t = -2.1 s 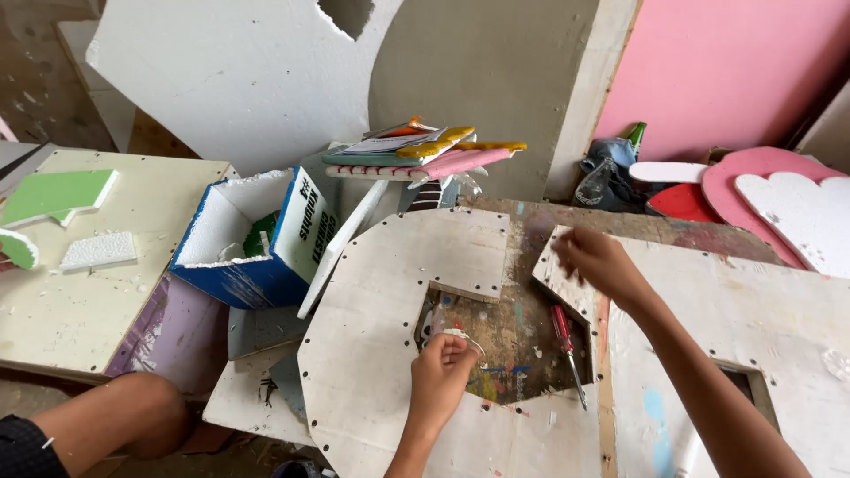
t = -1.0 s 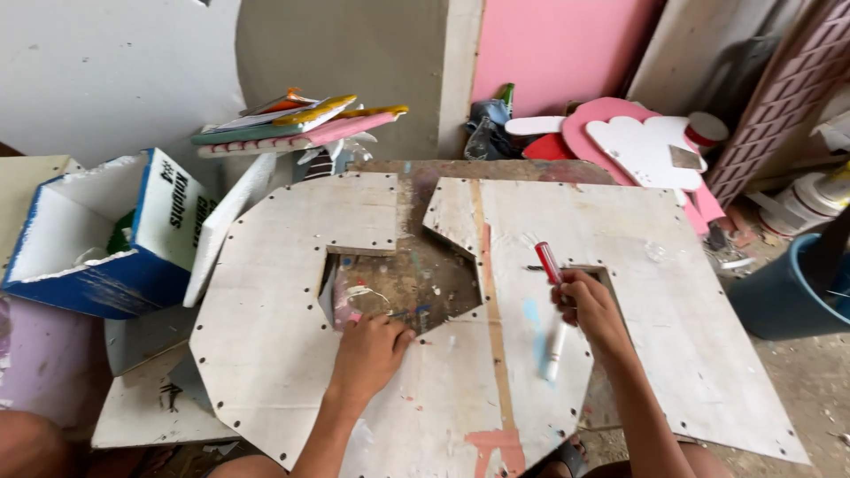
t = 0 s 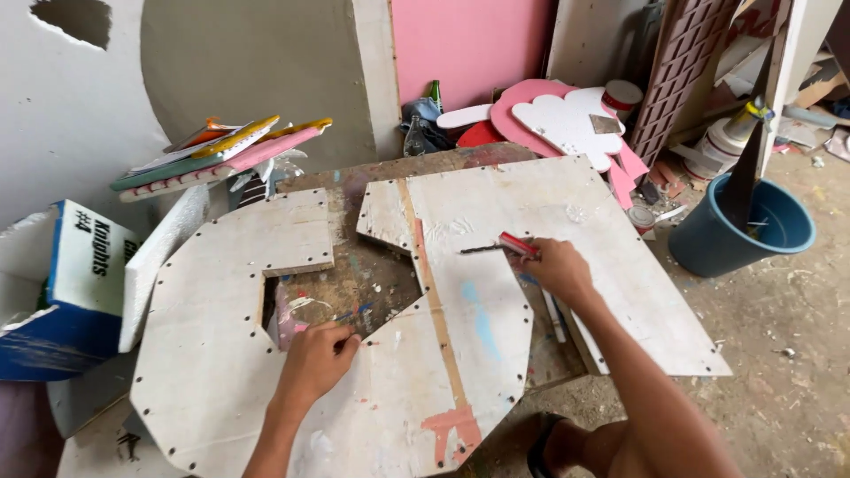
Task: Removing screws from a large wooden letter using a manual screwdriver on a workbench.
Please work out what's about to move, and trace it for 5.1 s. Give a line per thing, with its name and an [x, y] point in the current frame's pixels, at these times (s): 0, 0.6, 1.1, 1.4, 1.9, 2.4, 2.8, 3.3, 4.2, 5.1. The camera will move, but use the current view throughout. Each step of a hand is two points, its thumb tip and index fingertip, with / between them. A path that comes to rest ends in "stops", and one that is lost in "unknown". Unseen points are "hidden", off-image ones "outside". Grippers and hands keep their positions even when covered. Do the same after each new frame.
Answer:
red-handled screwdriver: [526, 250] [507, 248] [575, 238] [590, 247] [570, 260] [540, 287] [534, 290] [519, 288] [494, 219] [491, 232]
thin black drill bit: [481, 248] [478, 244] [537, 233] [542, 240] [543, 270] hidden hidden hidden hidden hidden
left hand: [354, 337]/[350, 351] [357, 348]/[337, 371] [354, 353]/[332, 372] [353, 350]/[333, 370] [521, 261]/[520, 256] [509, 260]/[514, 260] [517, 262]/[517, 261] [435, 262]/[437, 255] [415, 261]/[416, 260] [415, 264]/[418, 271]
right hand: [527, 263]/[523, 251] [514, 254]/[513, 253] [561, 247]/[555, 255] [568, 250]/[566, 259] [565, 283]/[575, 293] [545, 305]/[556, 311] [542, 307]/[549, 312] [525, 303]/[525, 303] [501, 236]/[499, 231] [494, 240]/[491, 227]

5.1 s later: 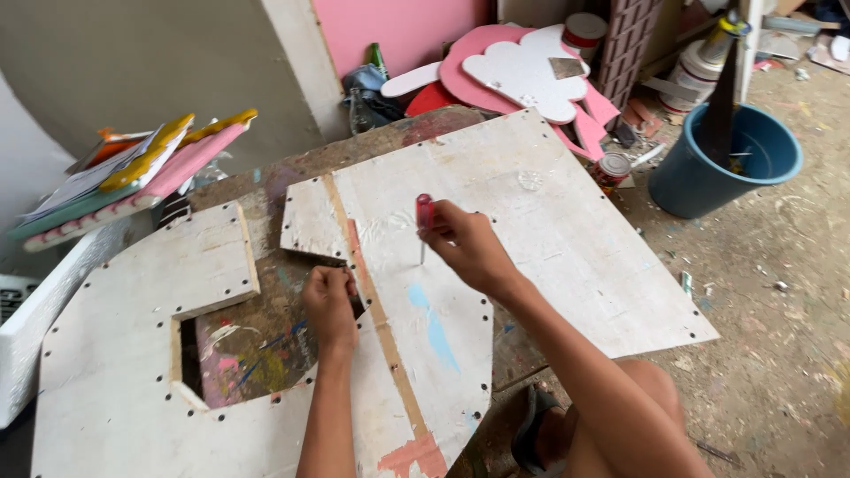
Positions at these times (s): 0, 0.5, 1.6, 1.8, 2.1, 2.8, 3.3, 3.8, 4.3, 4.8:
red-handled screwdriver: [424, 226] [404, 225] [492, 205] [573, 185] [611, 184] [454, 276] outside [389, 385] [436, 296] [470, 228]
left hand: [343, 274]/[347, 283] [333, 274]/[336, 257] [361, 290]/[355, 282] [357, 297]/[351, 289] [357, 297]/[352, 289] [359, 337]/[365, 331] outside/[301, 453] outside outside outside
right hand: [427, 236]/[423, 221] [405, 236]/[398, 213] [494, 206]/[498, 198] [586, 166]/[577, 164] [581, 177]/[597, 155] [442, 289]/[451, 287] outside [381, 401]/[351, 350] [415, 314]/[411, 257] [470, 244]/[466, 240]

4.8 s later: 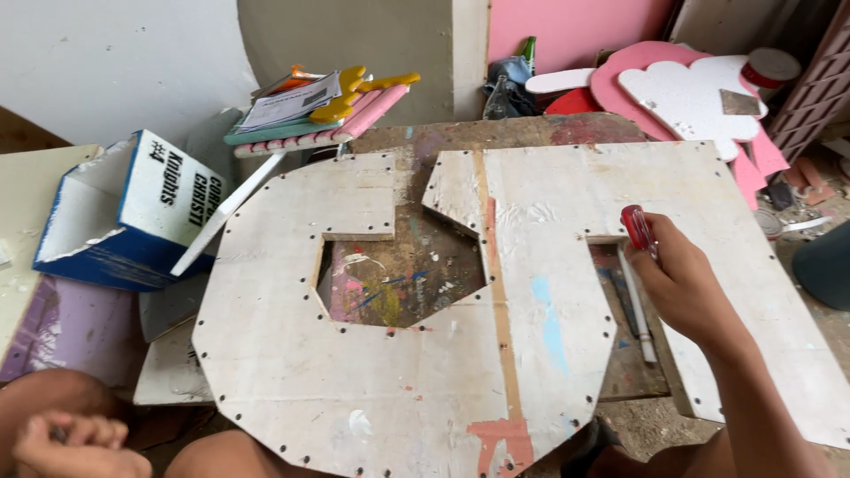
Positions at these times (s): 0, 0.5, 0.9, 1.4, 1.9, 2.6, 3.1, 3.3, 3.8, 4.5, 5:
red-handled screwdriver: [639, 232] [665, 200] [667, 199] [658, 210] [645, 204] [639, 203] [636, 201] [636, 202] [627, 198] [621, 209] [610, 201]
small dark screw: hidden hidden [658, 196] [643, 210] [632, 209] [627, 212] [632, 211] [641, 210] [642, 214] hidden hidden
left hand: [37, 428]/[73, 433] [536, 233]/[547, 217] [578, 226]/[589, 225] [581, 233]/[580, 231] [575, 233]/[583, 231] [577, 237]/[583, 227] [579, 237]/[587, 228] [585, 239]/[591, 230] [585, 234]/[586, 233] stops
right hand: [635, 248]/[628, 243] [659, 207]/[671, 180] [667, 208]/[677, 181] [659, 217]/[672, 193] [643, 210]/[662, 188] [637, 210]/[656, 184] [636, 204]/[653, 165] [633, 206]/[649, 166] [628, 199]/[648, 162] [611, 214]/[613, 183] [624, 210]/[621, 177]

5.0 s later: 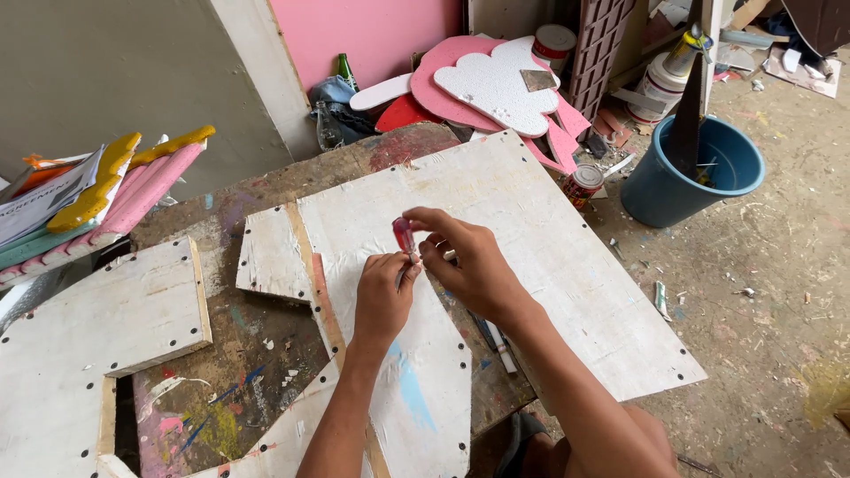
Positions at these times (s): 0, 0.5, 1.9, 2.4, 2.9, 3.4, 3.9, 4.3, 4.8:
red-handled screwdriver: [405, 240] [414, 237] [435, 243] [451, 252] [456, 272] [455, 284] [454, 266] [431, 263] [431, 261]
large white wooden letter: [345, 356] [345, 356] [345, 356] [362, 376] [360, 394] stops
left hand: [418, 265]/[416, 265] [413, 266]/[415, 268] [349, 372]/[298, 390] [353, 412]/[323, 423] [351, 441]/[320, 453] [355, 409]/[323, 430] [429, 291]/[437, 283] [426, 289]/[434, 279] [422, 288]/[431, 278]
right hand: [422, 245]/[405, 214] [412, 242]/[400, 215] [424, 247]/[441, 231] [451, 251]/[471, 234] [456, 278]/[473, 257] [458, 288]/[448, 264] [448, 258]/[462, 236] [444, 254]/[429, 226] [436, 260]/[427, 222]

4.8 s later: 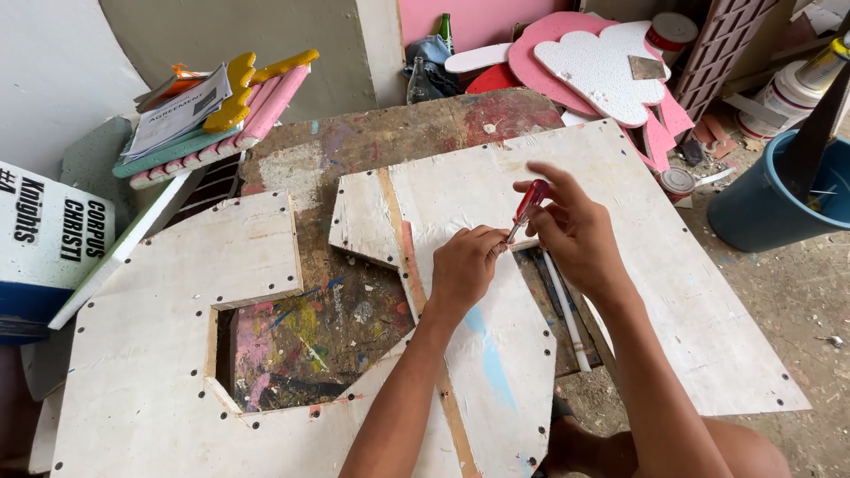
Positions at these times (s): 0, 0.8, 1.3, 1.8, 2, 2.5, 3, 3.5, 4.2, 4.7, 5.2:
small dark screw: [507, 246] [518, 247] [515, 246] [518, 247] [520, 245] [516, 246] [507, 262] [500, 268] [521, 224] stops
right hand: [531, 210]/[531, 171] [515, 209]/[533, 188] [525, 199]/[526, 173] [520, 204]/[550, 198] [521, 214]/[524, 181] [518, 221]/[522, 183] [542, 202]/[543, 178] [532, 179]/[537, 156] [528, 193]/[528, 186] [546, 187]/[532, 168] [535, 183]/[554, 182]

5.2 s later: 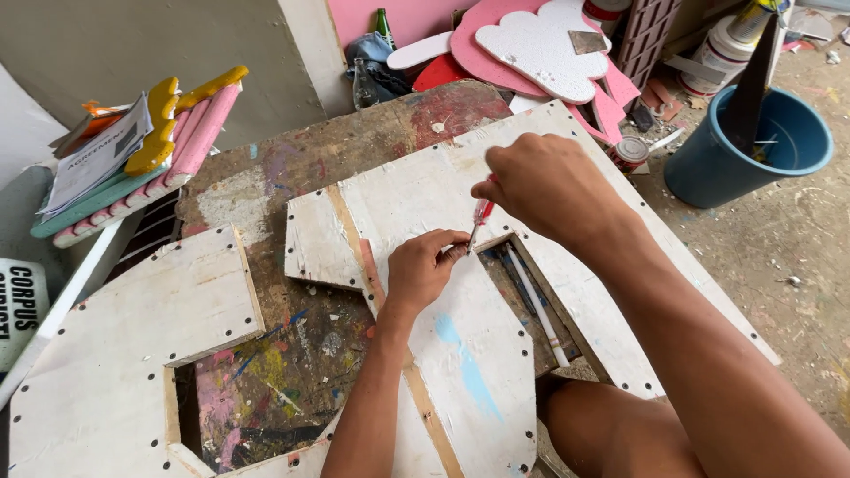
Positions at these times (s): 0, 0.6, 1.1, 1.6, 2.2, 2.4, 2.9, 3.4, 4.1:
right hand: [484, 189]/[503, 184] [478, 207]/[487, 190] [476, 210]/[490, 193] [479, 213]/[484, 191] [466, 200]/[499, 191] [482, 206]/[485, 194] [468, 184]/[516, 203] [488, 199]/[487, 189] [460, 195]/[499, 208]

